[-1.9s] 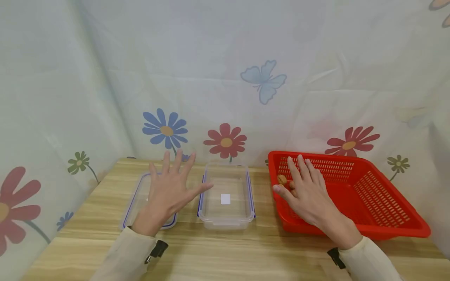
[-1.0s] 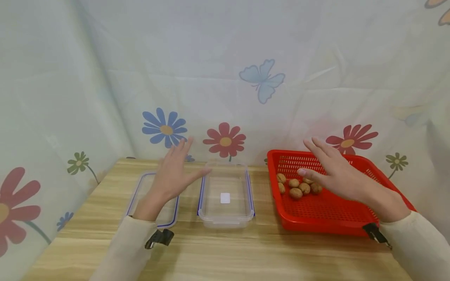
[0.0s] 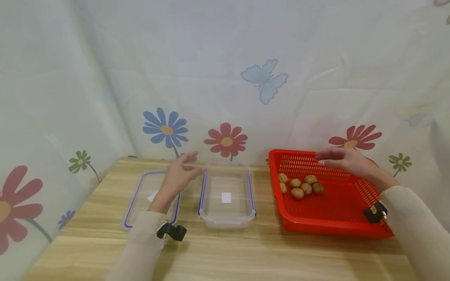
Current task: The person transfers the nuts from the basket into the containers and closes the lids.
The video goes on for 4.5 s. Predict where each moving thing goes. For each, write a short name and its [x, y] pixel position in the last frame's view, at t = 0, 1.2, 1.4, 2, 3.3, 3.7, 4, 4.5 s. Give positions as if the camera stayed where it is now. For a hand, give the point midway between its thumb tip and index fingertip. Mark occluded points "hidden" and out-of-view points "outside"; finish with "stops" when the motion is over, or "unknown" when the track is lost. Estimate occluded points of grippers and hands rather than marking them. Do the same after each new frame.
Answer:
brown walnut: [319, 188] [319, 188] [318, 189] [319, 181] [295, 162] [280, 162] [262, 166] [241, 176]
left hand: [198, 160] [203, 174] stops
right hand: [311, 159] [310, 184] [310, 185] [312, 178] [290, 159] [275, 160] [259, 164] [237, 174]

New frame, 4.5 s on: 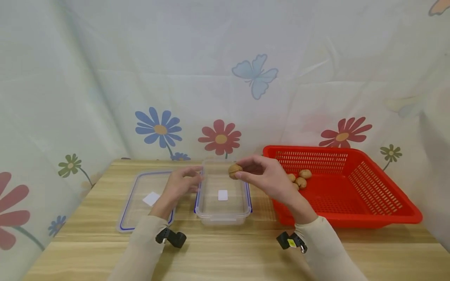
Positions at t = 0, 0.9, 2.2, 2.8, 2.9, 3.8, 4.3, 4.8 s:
brown walnut: [236, 171] [212, 196] [210, 208] [207, 210] stops
right hand: [232, 170] [207, 194] [205, 207] [205, 208] [206, 207] [218, 182] [264, 151] [284, 139]

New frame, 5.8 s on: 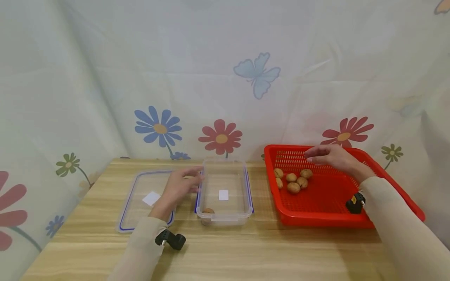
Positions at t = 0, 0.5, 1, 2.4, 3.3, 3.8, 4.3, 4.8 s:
brown walnut: [307, 173] [307, 173] [306, 173] [307, 154] [287, 149] [269, 161] [253, 172] [233, 188]
right hand: [299, 157] [299, 164] [299, 169] [299, 152] [283, 146] [266, 160] [249, 170] [229, 185]

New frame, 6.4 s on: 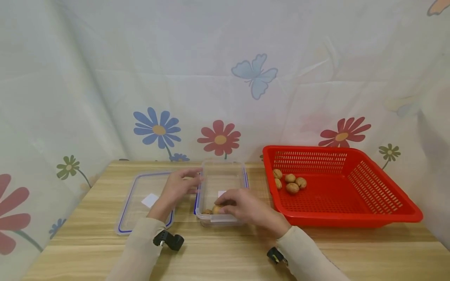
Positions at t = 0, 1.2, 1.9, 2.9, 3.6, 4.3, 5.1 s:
right hand: [214, 207] [216, 210] [216, 196] [270, 145] [286, 154] [292, 171] [292, 181]

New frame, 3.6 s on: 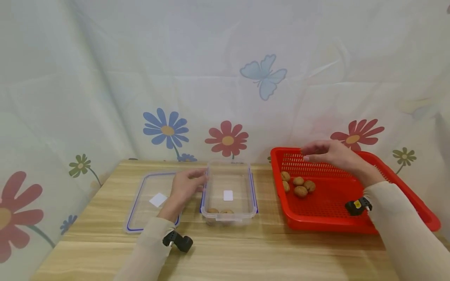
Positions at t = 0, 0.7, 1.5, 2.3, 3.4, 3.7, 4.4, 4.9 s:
brown walnut: [309, 186] [309, 186] [310, 187] [308, 176] [292, 156] [288, 158] [267, 166] [251, 180]
right hand: [295, 156] [301, 174] [300, 184] [299, 174] [287, 155] [284, 156] [262, 167] [245, 180]

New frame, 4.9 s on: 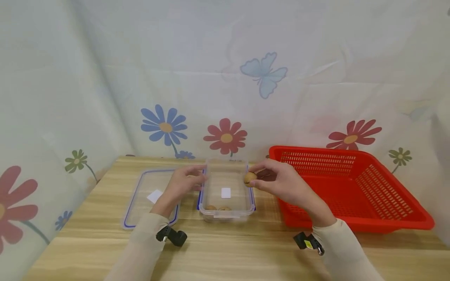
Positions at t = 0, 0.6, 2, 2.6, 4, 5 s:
brown walnut: [250, 179] [238, 198] [235, 208] stops
right hand: [244, 179] [232, 196] [227, 205] [229, 198] [286, 145] [295, 159]

